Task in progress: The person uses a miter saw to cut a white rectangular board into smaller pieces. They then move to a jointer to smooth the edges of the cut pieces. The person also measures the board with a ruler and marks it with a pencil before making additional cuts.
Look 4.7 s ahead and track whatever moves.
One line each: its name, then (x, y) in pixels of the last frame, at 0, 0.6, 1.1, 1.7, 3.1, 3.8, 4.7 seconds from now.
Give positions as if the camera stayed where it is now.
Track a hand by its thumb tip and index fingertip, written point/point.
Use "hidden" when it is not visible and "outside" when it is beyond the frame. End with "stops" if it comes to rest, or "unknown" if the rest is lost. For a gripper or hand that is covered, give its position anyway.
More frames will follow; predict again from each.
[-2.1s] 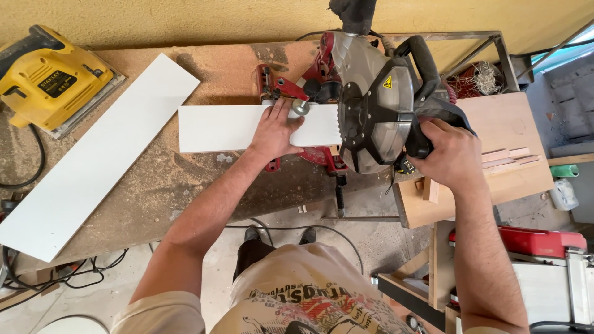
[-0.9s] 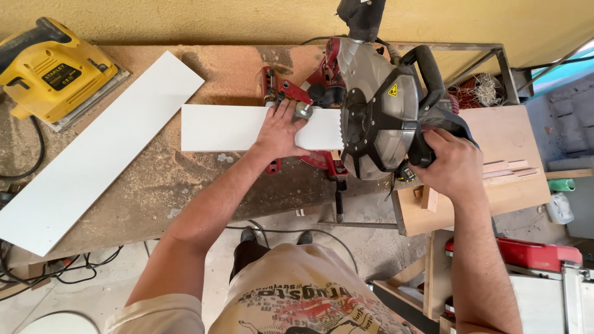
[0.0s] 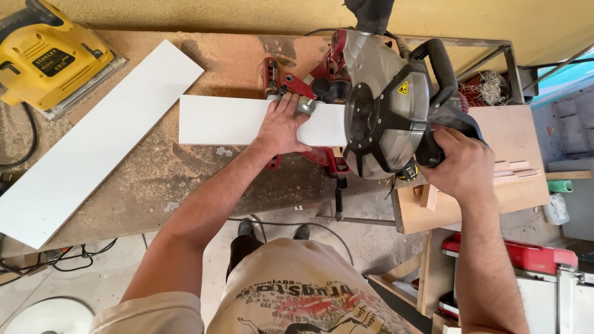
right hand: (420, 154)/(432, 137) (416, 159)/(433, 148) (417, 159)/(433, 148) (417, 162)/(430, 147) (411, 164)/(424, 156) stops

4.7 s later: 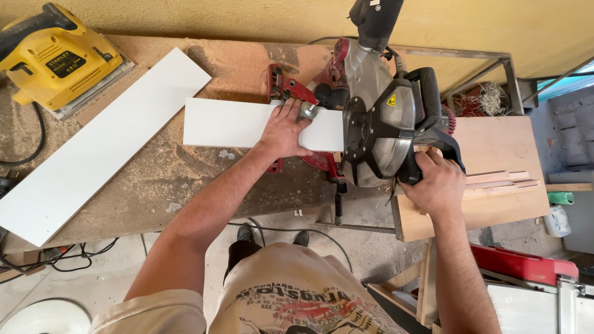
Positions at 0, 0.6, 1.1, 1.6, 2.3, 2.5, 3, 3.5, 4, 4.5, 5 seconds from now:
short white rectangular board: (265, 125) (264, 126) (264, 124) (268, 130) (265, 137) (274, 167) (307, 188) (323, 237) (314, 224) (307, 214) (407, 279)
red and silver miter saw: (383, 123) (380, 124) (389, 116) (419, 80) (416, 66) stops
small white offcut strip: hidden hidden hidden (355, 141) (381, 132) (420, 139) (415, 147) stops
thick wooden batten: (442, 194) (442, 194) (442, 194) (442, 194) (442, 194) (442, 194) (442, 194) (442, 194) (438, 168) (491, 212) (494, 307)
left hand: (310, 156)/(309, 124) (309, 156)/(309, 124) (309, 155)/(309, 122) (305, 162)/(313, 122) (294, 171)/(320, 136) (304, 191)/(326, 153) (337, 215)/(364, 187) (336, 232)/(306, 219) unknown
right hand: (406, 173)/(417, 163) (397, 178)/(409, 166) (417, 163)/(425, 145) (477, 75)/(530, 37) (372, 148)/(383, 137) (412, 149)/(418, 147) (372, 195)/(371, 181) (416, 209)/(417, 211) (419, 197)/(426, 202) (466, 268)/(482, 270) outside

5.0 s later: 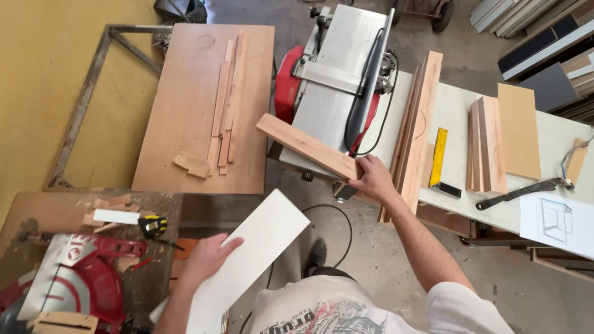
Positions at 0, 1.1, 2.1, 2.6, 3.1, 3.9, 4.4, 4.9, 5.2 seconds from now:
short white rectangular board: (239, 264) (313, 162) (313, 160) (312, 159) (312, 158) (311, 159) (312, 155) (271, 219) (237, 314)
left hand: (241, 238)/(223, 255) (264, 131)/(256, 123) (261, 130)/(256, 126) (262, 128)/(256, 125) (260, 127)/(255, 124) (261, 128)/(256, 124) (257, 126)/(252, 122) (193, 251)/(190, 253) (273, 319)/(223, 301)
right hand: (348, 181)/(354, 163) (380, 181)/(383, 182) (380, 176)/(383, 180) (378, 176)/(382, 180) (377, 174)/(381, 179) (377, 173)/(380, 179) (382, 170)/(386, 171) (328, 169)/(324, 179) (259, 223)/(259, 232)

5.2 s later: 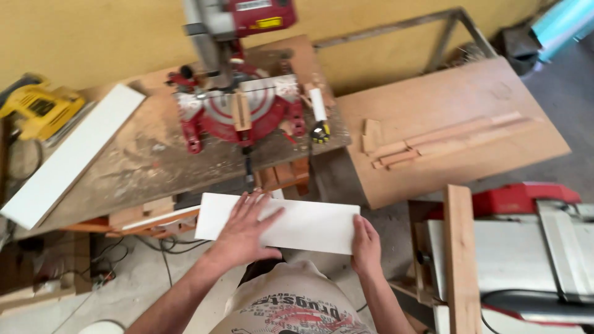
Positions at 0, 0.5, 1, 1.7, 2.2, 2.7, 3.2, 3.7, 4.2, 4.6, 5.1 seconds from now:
short white rectangular board: (278, 224) (162, 196) (102, 197) (175, 123) (175, 117) (178, 117) stops
red and silver miter saw: (227, 37) (227, 37) (227, 37) (227, 37) (232, 27) (254, 75) (270, 92) (267, 91) (271, 85) (258, 69) (260, 75)
left hand: (283, 257)/(285, 209) (185, 217)/(189, 185) (130, 213)/(124, 177) (189, 143)/(199, 114) (193, 135)/(198, 109) (205, 134)/(203, 109) (206, 136)/(204, 110) (206, 134)/(204, 109) (210, 131)/(212, 111) stops
right hand: (357, 216)/(346, 218) (226, 157)/(234, 157) (156, 144)/(148, 131) (243, 117)/(244, 118) outside (251, 100)/(258, 78) (269, 130)/(273, 111) (267, 126)/(271, 111) (276, 119)/(279, 98) (260, 77)/(267, 65) (268, 99)/(271, 81)

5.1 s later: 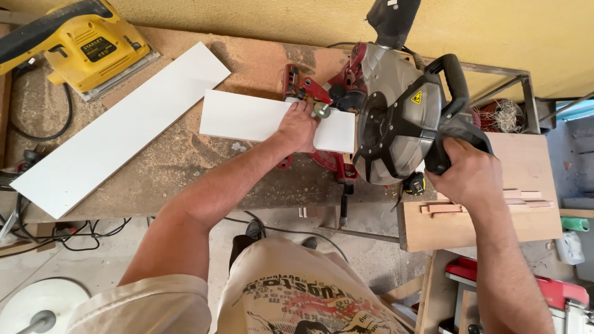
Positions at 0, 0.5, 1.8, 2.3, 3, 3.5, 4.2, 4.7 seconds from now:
short white rectangular board: (278, 122) (278, 121) (278, 121) (277, 122) (278, 122) (277, 123) (335, 231) outside
red and silver miter saw: (402, 118) (401, 120) (394, 125) (390, 127) (429, 80) (431, 68) stops
left hand: (312, 153)/(313, 123) (313, 153)/(314, 123) (310, 151)/(313, 125) (311, 152)/(313, 124) (312, 153)/(317, 118) (305, 142)/(306, 113) (278, 196)/(270, 175) (448, 280)/(448, 256)
right hand: (431, 169)/(446, 154) (425, 171)/(438, 149) (412, 185)/(428, 168) (402, 187)/(418, 176) (506, 98)/(541, 75) (335, 132)/(350, 126) (402, 259)/(402, 248) outside

